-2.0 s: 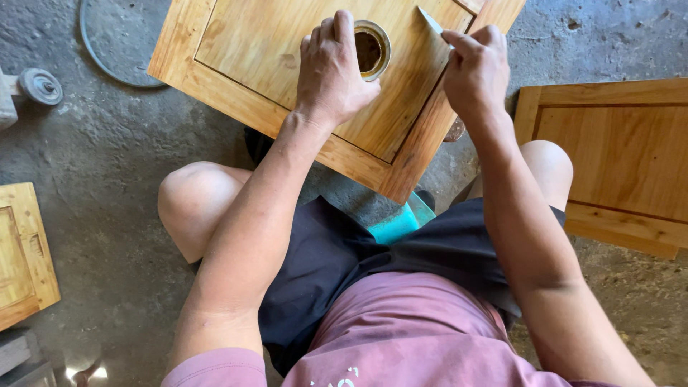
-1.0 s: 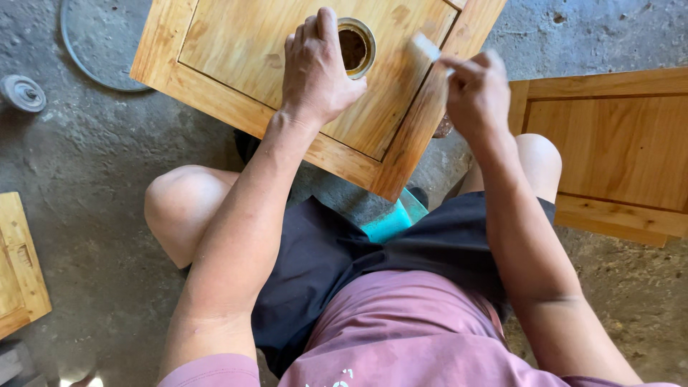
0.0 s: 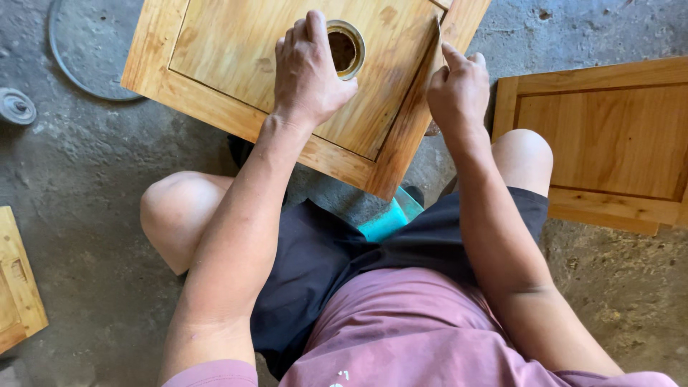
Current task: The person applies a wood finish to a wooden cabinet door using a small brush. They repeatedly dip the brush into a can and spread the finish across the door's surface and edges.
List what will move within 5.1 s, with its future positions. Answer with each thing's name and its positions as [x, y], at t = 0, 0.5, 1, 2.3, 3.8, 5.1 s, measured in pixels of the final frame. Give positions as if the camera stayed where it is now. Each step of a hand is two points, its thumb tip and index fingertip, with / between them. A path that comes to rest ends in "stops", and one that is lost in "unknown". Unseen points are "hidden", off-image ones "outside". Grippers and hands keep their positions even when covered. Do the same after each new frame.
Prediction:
small open metal can of brown wood finish: [338, 51] [338, 51] [338, 53] [341, 51] [320, 30] [327, 41]
small knife-like applicator with dark handle: [440, 39] [433, 44] [438, 38] [421, 19] [424, 77] [389, 99]
left hand: [347, 69]/[322, 21] [348, 72]/[321, 21] [347, 75]/[323, 25] [345, 76]/[321, 20] [332, 47]/[295, 3] [333, 62]/[303, 17]
right hand: [447, 68]/[448, 41] [434, 62]/[436, 37] [435, 64]/[440, 42] [431, 47]/[426, 26] [449, 81]/[441, 80] [420, 113]/[400, 98]

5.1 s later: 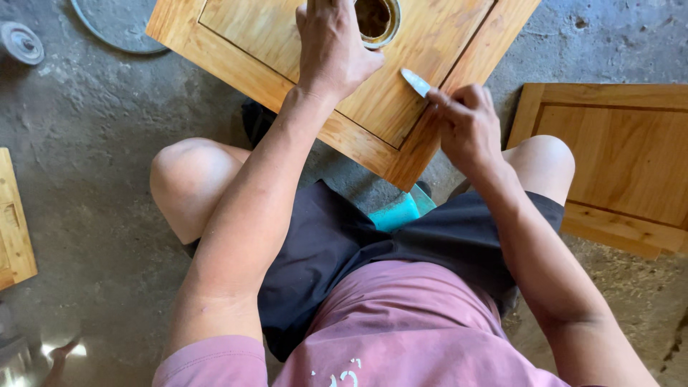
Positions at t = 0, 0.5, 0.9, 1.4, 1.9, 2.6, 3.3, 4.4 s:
small open metal can of brown wood finish: [372, 19] [372, 24] [373, 22] [374, 19] [374, 18] [373, 16] [375, 17] [370, 2]
small knife-like applicator with dark handle: [424, 89] [424, 83] [436, 50] [406, 103] [441, 75] [404, 77] [424, 94] [488, 26]
right hand: [453, 107]/[435, 89] [442, 103]/[427, 87] [448, 89]/[438, 74] [445, 104]/[429, 90] [458, 107]/[446, 91] [427, 95]/[414, 79] [440, 102]/[430, 92] [523, 49]/[510, 34]

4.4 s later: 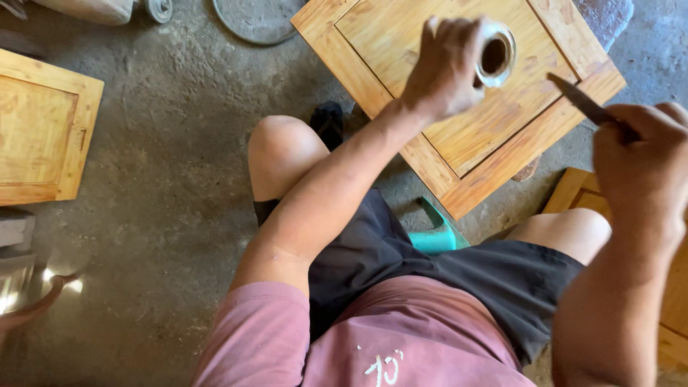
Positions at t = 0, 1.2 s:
small open metal can of brown wood finish: [489, 55] [358, 132]
small knife-like applicator with dark handle: [589, 106] [567, 128]
left hand: [486, 74]/[489, 27] [369, 141]/[350, 113]
right hand: [615, 135]/[608, 120] [577, 147]/[568, 147]

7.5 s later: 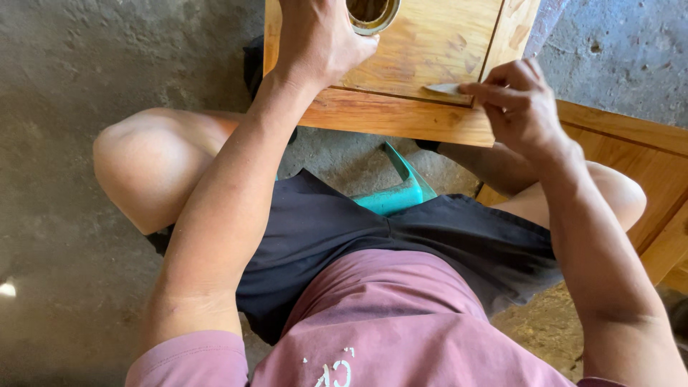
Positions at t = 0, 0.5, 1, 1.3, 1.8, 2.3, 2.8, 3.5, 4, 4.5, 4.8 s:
small open metal can of brown wood finish: hidden hidden [396, 14] [416, 50] [401, 34] [393, 35] [395, 57] [384, 39] [379, 85] [398, 196] [399, 198]
small knife-like applicator with dark handle: [454, 89] [466, 87] [479, 108] [438, 68] [454, 143] hidden hidden hidden [401, 216] [489, 204] [459, 228]
right hand: [486, 103]/[467, 95] [490, 102]/[480, 96] [493, 129]/[492, 113] [461, 98]/[457, 78] [491, 137]/[479, 109] [434, 155]/[430, 150] [328, 113]/[327, 110] [336, 126]/[331, 124] [414, 215]/[408, 204] [492, 229]/[498, 202] [481, 237]/[475, 223]

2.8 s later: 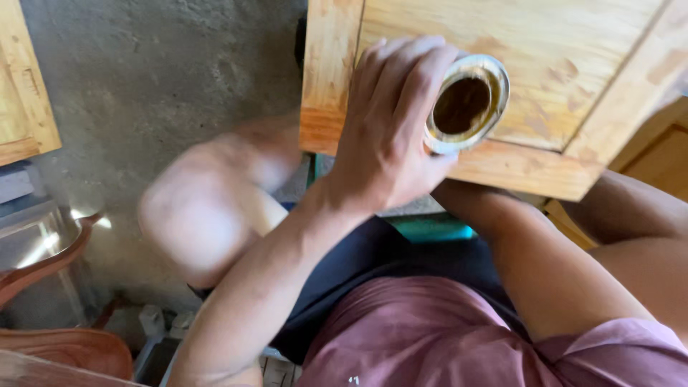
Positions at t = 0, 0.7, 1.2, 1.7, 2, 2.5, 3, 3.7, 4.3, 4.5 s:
small open metal can of brown wood finish: [460, 104] [441, 98] [423, 169] [442, 261] [443, 262] [434, 260] [439, 169] [439, 157] [437, 154] [443, 153]
small knife-like applicator with dark handle: hidden hidden [446, 269] [567, 293] [515, 324] [509, 275] [512, 190] [525, 185] [491, 176] [507, 162]
left hand: [450, 133]/[453, 50] [434, 139]/[404, 47] [449, 189]/[417, 141] [451, 264]/[442, 248] [439, 260]/[446, 256] [434, 261]/[434, 249] [451, 188]/[433, 145] [447, 176]/[441, 134] [449, 173]/[442, 131] [451, 173]/[445, 129]
right hand: [380, 113]/[379, 108] [389, 125]/[385, 122] [463, 269]/[456, 258] [564, 321]/[581, 291] [543, 337]/[539, 326] [542, 292]/[543, 295] [523, 221]/[522, 202] [539, 215]/[540, 188] [507, 205]/[504, 186] [518, 194]/[520, 172]

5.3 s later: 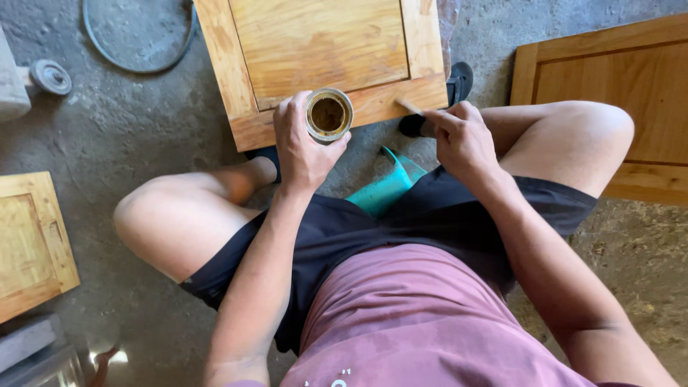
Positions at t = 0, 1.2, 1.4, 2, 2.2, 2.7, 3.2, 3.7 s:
small open metal can of brown wood finish: [327, 115] [277, 125] [210, 69] outside outside outside outside outside
small knife-like applicator with dark handle: [413, 109] [297, 122] [329, 17] outside outside outside outside outside
left hand: [345, 134]/[312, 94] [290, 139]/[246, 91] [240, 88]/[162, 41] outside outside outside [208, 6]/outside [205, 10]/outside
right hand: [438, 125]/[426, 113] [313, 116]/[311, 112] [354, 20]/[350, 21] outside outside [339, 2]/outside [346, 7]/outside outside

